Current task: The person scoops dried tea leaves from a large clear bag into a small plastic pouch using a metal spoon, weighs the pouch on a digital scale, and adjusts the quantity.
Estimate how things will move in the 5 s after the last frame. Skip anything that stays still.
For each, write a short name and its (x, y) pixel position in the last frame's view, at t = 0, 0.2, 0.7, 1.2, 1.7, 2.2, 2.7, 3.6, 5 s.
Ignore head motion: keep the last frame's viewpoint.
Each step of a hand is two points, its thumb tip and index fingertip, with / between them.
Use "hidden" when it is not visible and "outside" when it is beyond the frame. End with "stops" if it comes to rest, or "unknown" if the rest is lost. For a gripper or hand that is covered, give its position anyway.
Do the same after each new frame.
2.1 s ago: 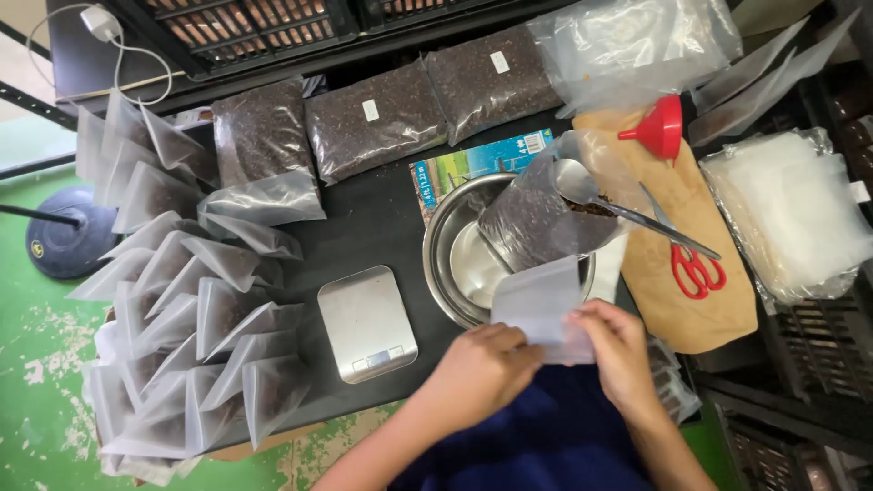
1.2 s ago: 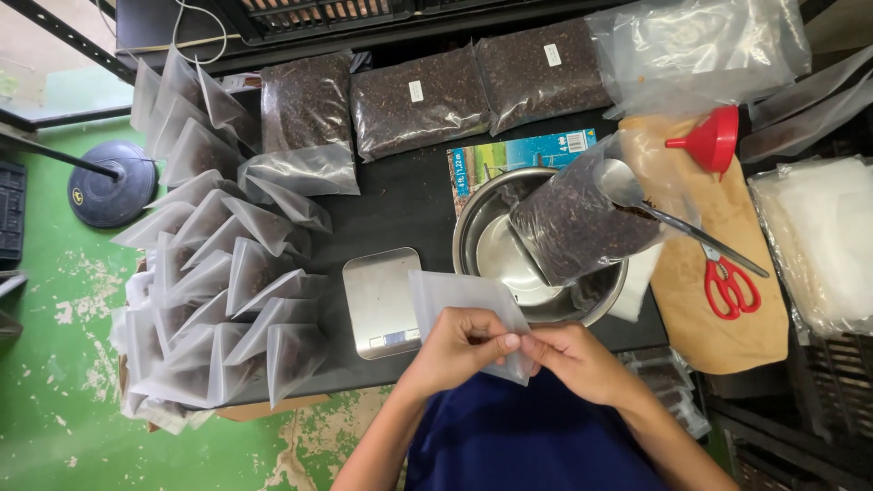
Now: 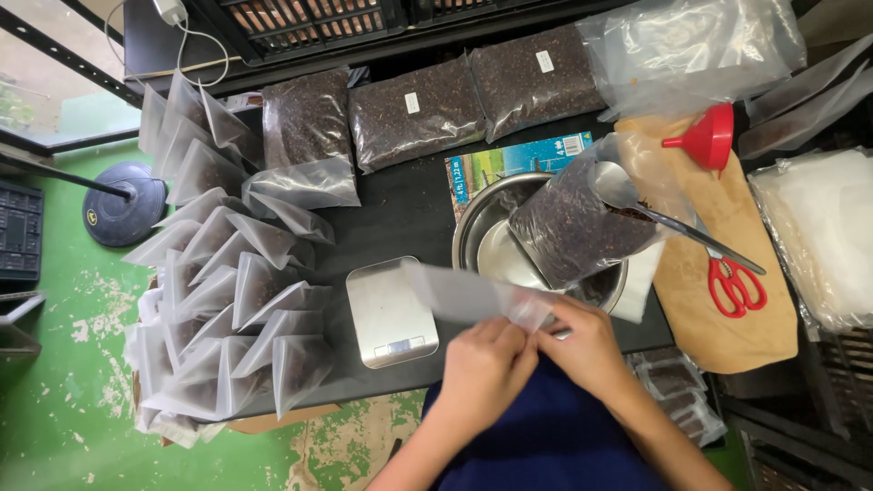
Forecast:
small translucent plastic pouch: (480, 300) (516, 277) (513, 285) (525, 299) (527, 313) (542, 290) (551, 288) (558, 286) (553, 245)
long metal spoon: (671, 224) (671, 224) (671, 224) (671, 224) (671, 224) (708, 202) (683, 216) (688, 238) (707, 217)
left hand: (531, 340)/(513, 355) (458, 301)/(449, 269) (437, 275)/(418, 254) (451, 296)/(449, 297) (556, 364)/(554, 275) (550, 271)/(548, 234) (557, 267)/(552, 229) (560, 266)/(549, 227) (588, 271)/(543, 190)
right hand: (530, 331)/(526, 298) (547, 315)/(557, 281) (547, 323)/(559, 278) (563, 334)/(568, 283) (607, 309)/(615, 303) (747, 233)/(735, 218) (702, 240)/(688, 226) (758, 246)/(723, 248) (767, 264)/(737, 251)

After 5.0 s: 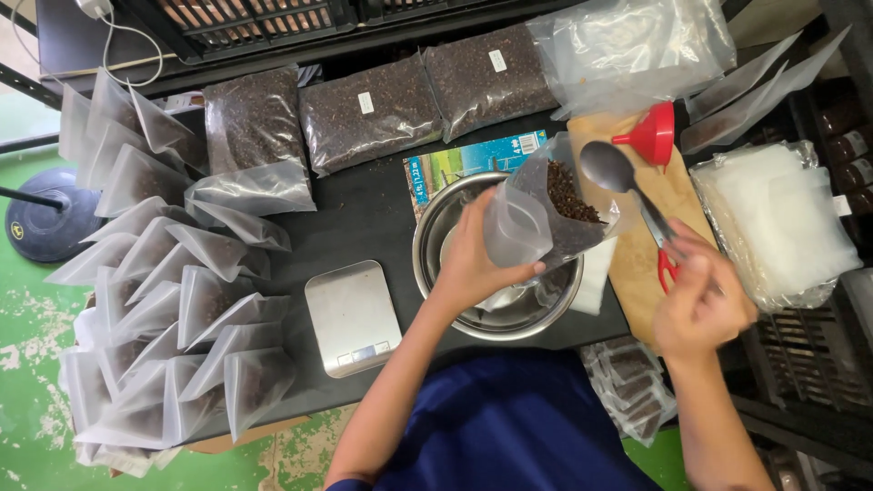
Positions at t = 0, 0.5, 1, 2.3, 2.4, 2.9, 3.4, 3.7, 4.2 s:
small translucent plastic pouch: (507, 243) (533, 257) (518, 238) (531, 257) (539, 255) (536, 252) (534, 230) (528, 235) (540, 271)
long metal spoon: (648, 211) (633, 235) (662, 224) (628, 231) (625, 243) (640, 231) (672, 234) (683, 228) (648, 256)
left hand: (541, 267)/(496, 189) (558, 279)/(521, 208) (542, 263)/(504, 189) (562, 286)/(516, 212) (569, 282)/(524, 211) (561, 282)/(527, 210) (561, 261)/(516, 185) (558, 268)/(507, 186) (561, 300)/(519, 238)
right hand: (701, 255)/(676, 243) (702, 247)/(669, 253) (740, 243)/(712, 245) (675, 255)/(648, 253) (683, 259)/(650, 260) (709, 247)/(685, 248) (771, 264)/(731, 266) (741, 299)/(714, 280) (689, 281)/(671, 278)

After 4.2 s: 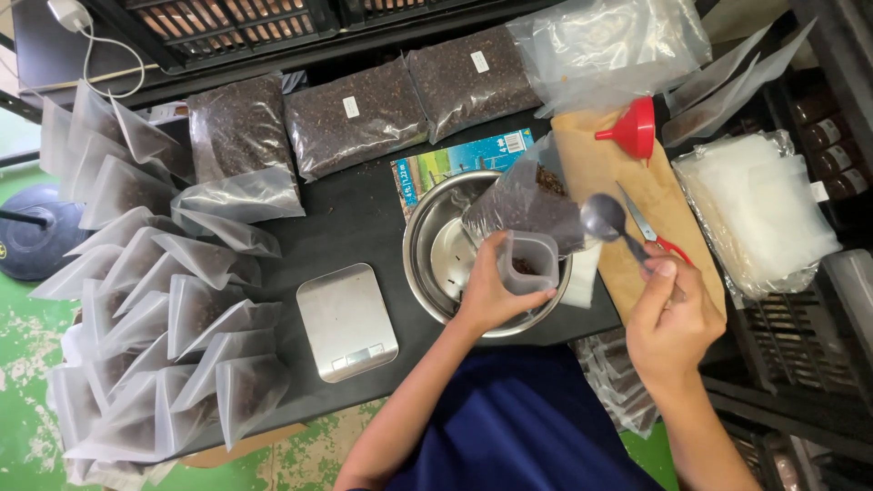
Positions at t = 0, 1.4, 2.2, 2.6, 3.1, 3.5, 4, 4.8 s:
small translucent plastic pouch: (528, 265) (525, 268) (514, 230) (517, 248) (518, 242) (521, 228) (516, 247) (517, 233)
long metal spoon: (632, 244) (639, 225) (630, 245) (607, 224) (636, 226) (656, 233) (611, 219) (659, 223)
left hand: (550, 292)/(506, 233) (546, 298)/(509, 228) (543, 259)/(484, 181) (542, 273)/(507, 204) (540, 275)/(503, 203) (543, 258)/(501, 182) (538, 277)/(503, 204) (538, 258)/(500, 190)
right hand: (672, 266)/(654, 264) (708, 234)/(681, 242) (702, 335)/(677, 317) (645, 236)/(616, 240) (712, 239)/(682, 246) (761, 264)/(721, 266) (642, 238)/(622, 242) (751, 248)/(719, 248)

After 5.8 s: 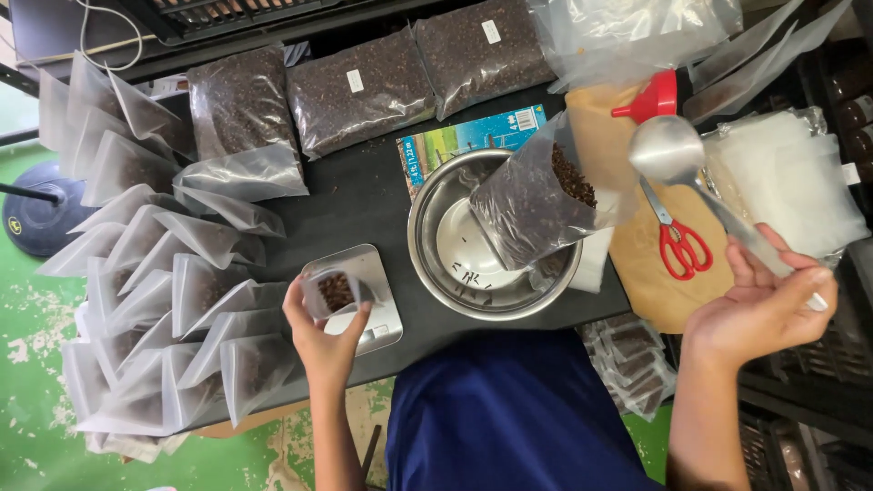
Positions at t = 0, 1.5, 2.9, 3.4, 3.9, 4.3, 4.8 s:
small translucent plastic pouch: (336, 292) (333, 300) (333, 295) (401, 266) (452, 262) (475, 256) (468, 250)
long metal spoon: (723, 211) (624, 215) (705, 187) (525, 285) (564, 265) (595, 270) (609, 250)
left hand: (365, 307)/(302, 279) (355, 317)/(261, 311) (364, 302)/(290, 277) (456, 281)/(400, 217) (485, 291)/(455, 204) (506, 291)/(466, 191) (494, 288)/(450, 189)
right hand: (826, 270)/(783, 263) (674, 231)/(656, 225) (793, 251)/(761, 241) (607, 343)/(577, 342) (631, 248)/(603, 263) (670, 264)/(635, 279) (706, 241)/(668, 256)

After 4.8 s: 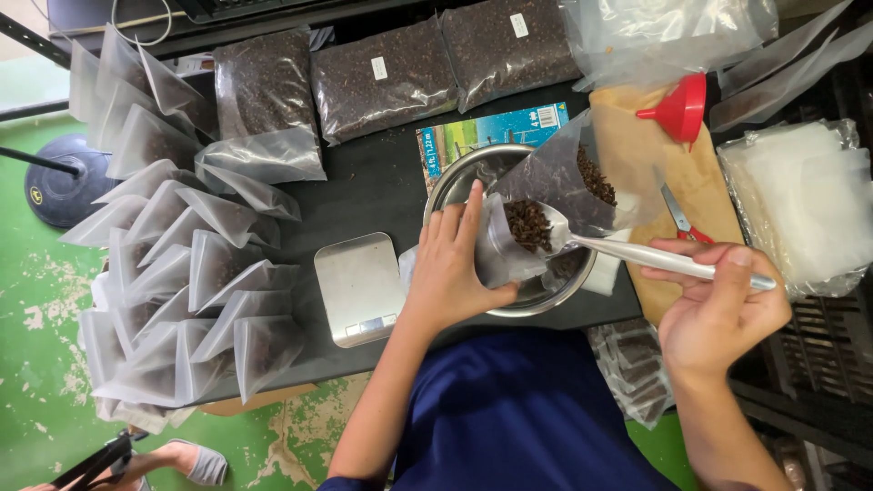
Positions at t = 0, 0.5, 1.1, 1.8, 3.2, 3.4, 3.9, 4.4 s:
small translucent plastic pouch: (491, 245) (501, 239) (338, 279) (335, 287) stops
long metal spoon: (634, 254) (669, 235) (712, 198) (650, 203) (505, 233) (443, 250) (367, 292) (705, 192)
left hand: (513, 285)/(478, 183) (520, 275)/(475, 171) (368, 293)/(300, 257) (312, 320)/(246, 307) (291, 331)/(244, 311) (289, 337)/(236, 321) (286, 347)/(228, 334) (276, 339)/(231, 321)
right hand: (737, 250)/(695, 264) (781, 241)/(750, 249) (772, 266)/(751, 250) (711, 216)/(691, 219) (591, 218)/(574, 235) (518, 223)/(505, 242) (418, 313)/(413, 318) (767, 247)/(742, 229)

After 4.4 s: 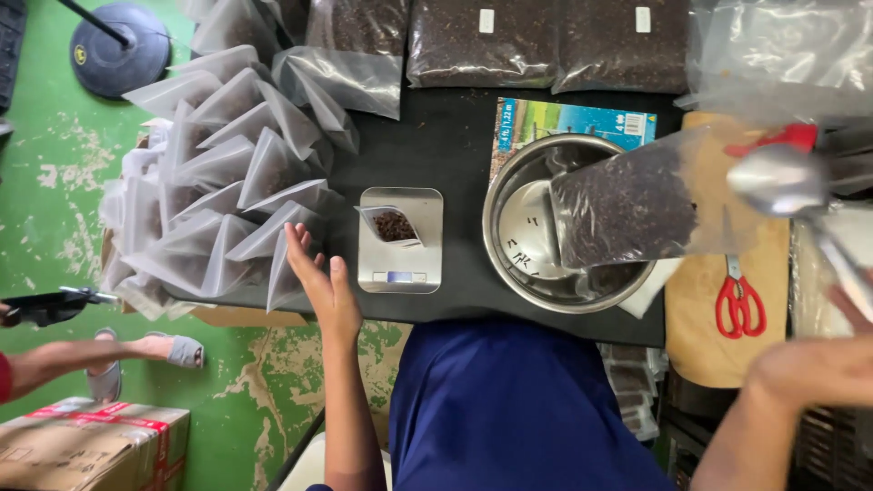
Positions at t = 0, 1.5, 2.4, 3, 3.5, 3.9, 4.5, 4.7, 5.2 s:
long metal spoon: (825, 239) (715, 231) (509, 230) (647, 232) (753, 233) (800, 238) (765, 242) (790, 239) (768, 230)
left hand: (331, 258)/(287, 227) (340, 247)/(296, 216) (326, 259)/(276, 231) (334, 252)/(294, 222) (342, 252)/(302, 221) (347, 248)/(307, 215) (348, 248)/(306, 217) (349, 248)/(307, 216) (342, 249)/(301, 218)
right hand: outside/(848, 288) (835, 263)/(797, 266) (575, 302)/(564, 293) unknown

